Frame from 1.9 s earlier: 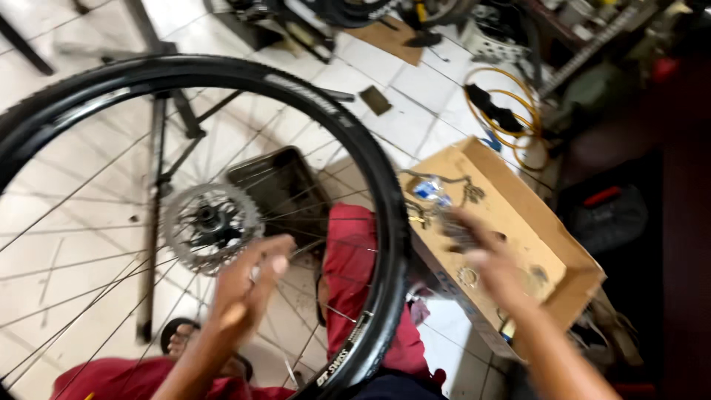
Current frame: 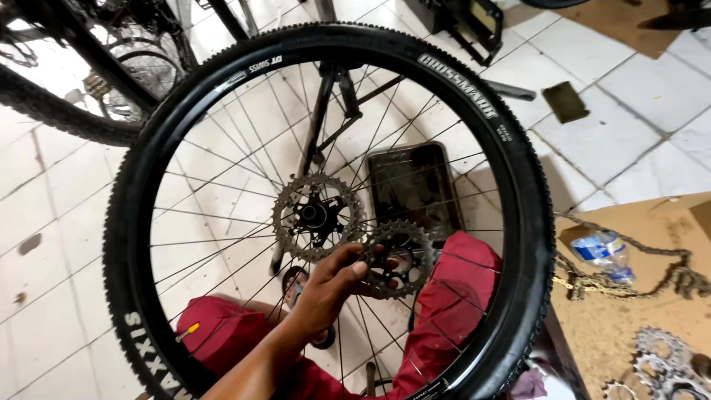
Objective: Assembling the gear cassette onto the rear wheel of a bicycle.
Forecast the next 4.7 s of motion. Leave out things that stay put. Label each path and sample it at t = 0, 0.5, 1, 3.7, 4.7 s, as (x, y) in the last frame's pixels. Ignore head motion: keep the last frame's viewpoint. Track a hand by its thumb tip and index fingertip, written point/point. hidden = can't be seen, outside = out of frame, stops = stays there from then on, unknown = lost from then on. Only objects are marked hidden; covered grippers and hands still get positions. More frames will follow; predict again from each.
large silver sprocket cluster: (394, 259) (388, 258) (341, 253) (299, 226) (315, 216)
pink rag: (529, 384) (529, 384) (544, 343) hidden hidden
left hand: (364, 264)/(381, 250) (355, 265)/(373, 252) (307, 234)/(335, 233) (258, 211)/(272, 199) (285, 223)/(287, 212)

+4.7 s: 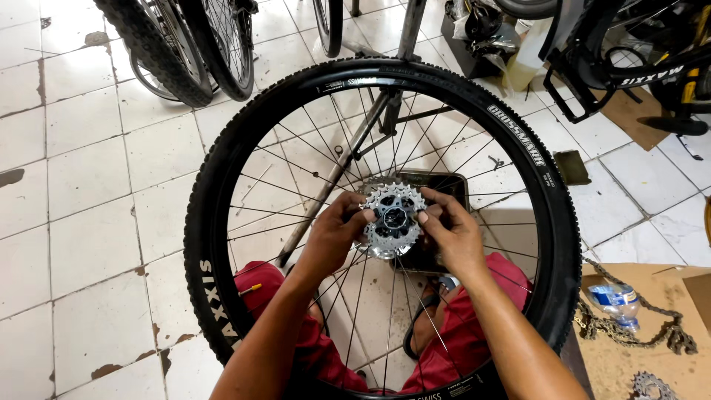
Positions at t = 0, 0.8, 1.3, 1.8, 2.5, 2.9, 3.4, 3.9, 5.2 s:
medium silver sprocket cluster: (651, 389) (651, 389) (651, 389) (651, 389) (651, 389) (651, 389) (651, 389) (651, 389) outside
left hand: (371, 213)/(369, 204) (369, 203)/(365, 194) (368, 205)/(366, 197) (370, 201)/(367, 191) (372, 200)/(369, 186) (396, 220)/(385, 194) (395, 220)/(387, 195) (397, 221)/(390, 196) (401, 223)/(390, 192)
right hand: (422, 216)/(424, 192) (423, 208)/(423, 186) (423, 205)/(423, 186) (424, 204)/(425, 186) (424, 205)/(425, 189) (434, 200)/(430, 188) (425, 209)/(424, 207) (448, 211)/(449, 205) outside

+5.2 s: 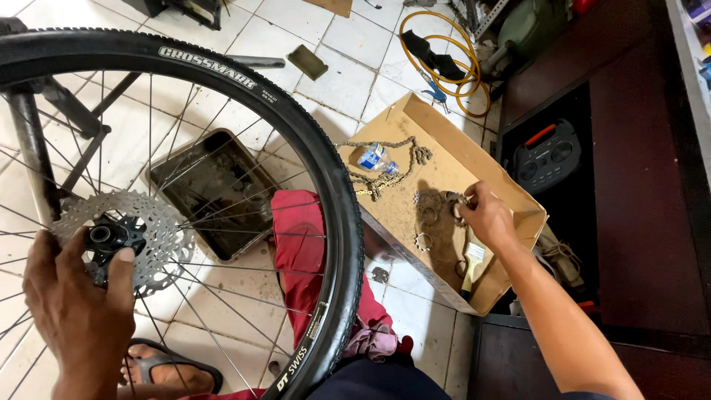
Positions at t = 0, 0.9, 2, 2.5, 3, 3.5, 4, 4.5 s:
medium silver sprocket cluster: (458, 206) (99, 231) (119, 235) (105, 234) stops
left hand: (125, 255)/(82, 231) (64, 269)/(73, 261) (80, 266)/(73, 256) (69, 266)/(51, 252) (59, 261)/(35, 241) (61, 258)/(42, 239) (131, 248)/(76, 226) (95, 253)/(37, 237)
right hand: (460, 206)/(470, 197) (117, 210)/(126, 198) (136, 218)/(122, 202) (124, 214)/(110, 199) (110, 213)/(99, 199) (111, 214)/(101, 197) (139, 190)/(130, 183) (121, 273)/(84, 215)

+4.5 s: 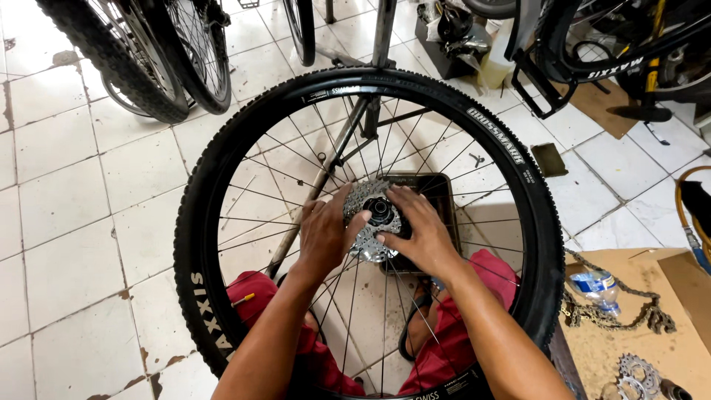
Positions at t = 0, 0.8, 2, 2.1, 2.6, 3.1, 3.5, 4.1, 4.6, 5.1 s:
left hand: (369, 216)/(350, 187) (356, 214)/(346, 186) (351, 206)/(342, 185) (352, 206)/(342, 185) (353, 209)/(348, 186) (351, 213)/(345, 193) (362, 214)/(351, 193) (365, 226)/(363, 198) (369, 223)/(363, 200) (370, 223)/(359, 199)
right hand: (377, 238)/(387, 192) (492, 227)/(499, 202) (641, 373)/(650, 362) (640, 373)/(647, 363) (640, 379)/(652, 367) (651, 374)/(665, 381) (677, 359)/(674, 363) (680, 362)/(683, 359) outside outside

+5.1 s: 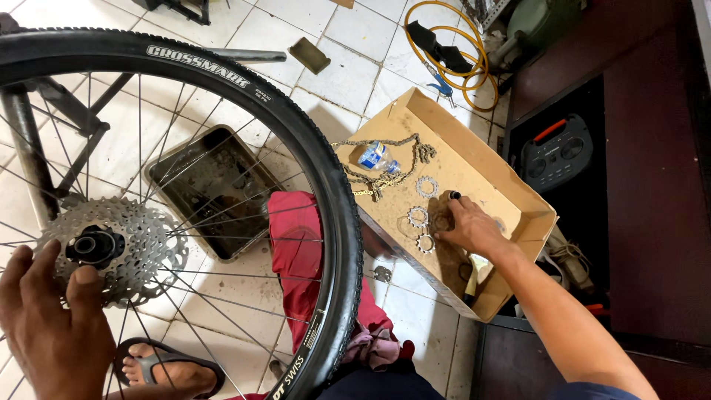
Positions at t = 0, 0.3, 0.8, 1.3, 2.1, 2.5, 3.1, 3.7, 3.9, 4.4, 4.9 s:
small silver cog: hidden hidden (453, 204) (227, 210) (135, 270) (87, 262) (91, 251) (95, 250) (94, 250) (116, 273) (107, 289)
left hand: (85, 269)/(52, 246) (88, 273)/(54, 247) (88, 275)/(53, 247) (82, 274)/(80, 247) (118, 291)/(127, 291) (67, 284)/(85, 278) (59, 288)/(59, 266) (62, 287)/(62, 265) (61, 287)/(61, 264) (77, 292)/(78, 264) (46, 291)/(58, 264)
right hand: (436, 237)/(449, 213) (439, 237)/(449, 210) (447, 215)/(455, 209) (247, 196)/(244, 188) (107, 166)/(102, 176) (119, 240)/(114, 230) (125, 231)/(125, 226) (125, 229)/(125, 226) (126, 228)/(126, 224) (112, 234)/(99, 228) (125, 258)/(104, 248)

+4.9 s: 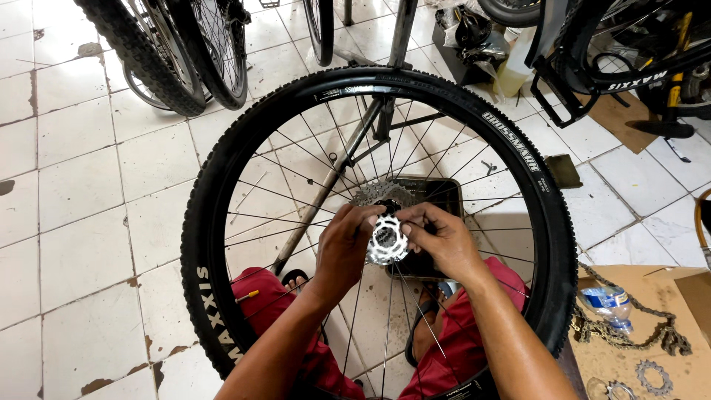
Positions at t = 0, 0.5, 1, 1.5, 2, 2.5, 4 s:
small silver cog: (387, 238) (391, 213) (390, 218) (390, 211) stops
left hand: (370, 216)/(384, 206) (369, 219)/(374, 211) (373, 221)/(377, 200) (380, 232)/(374, 198) (384, 232)/(370, 202) (381, 231)/(370, 201) (387, 229)/(381, 193)
right hand: (405, 227)/(399, 214) (415, 215)/(413, 208) (409, 215)/(410, 213) (411, 209)/(412, 207) (406, 208)/(407, 202) (406, 210)/(407, 204) (403, 218)/(402, 194)

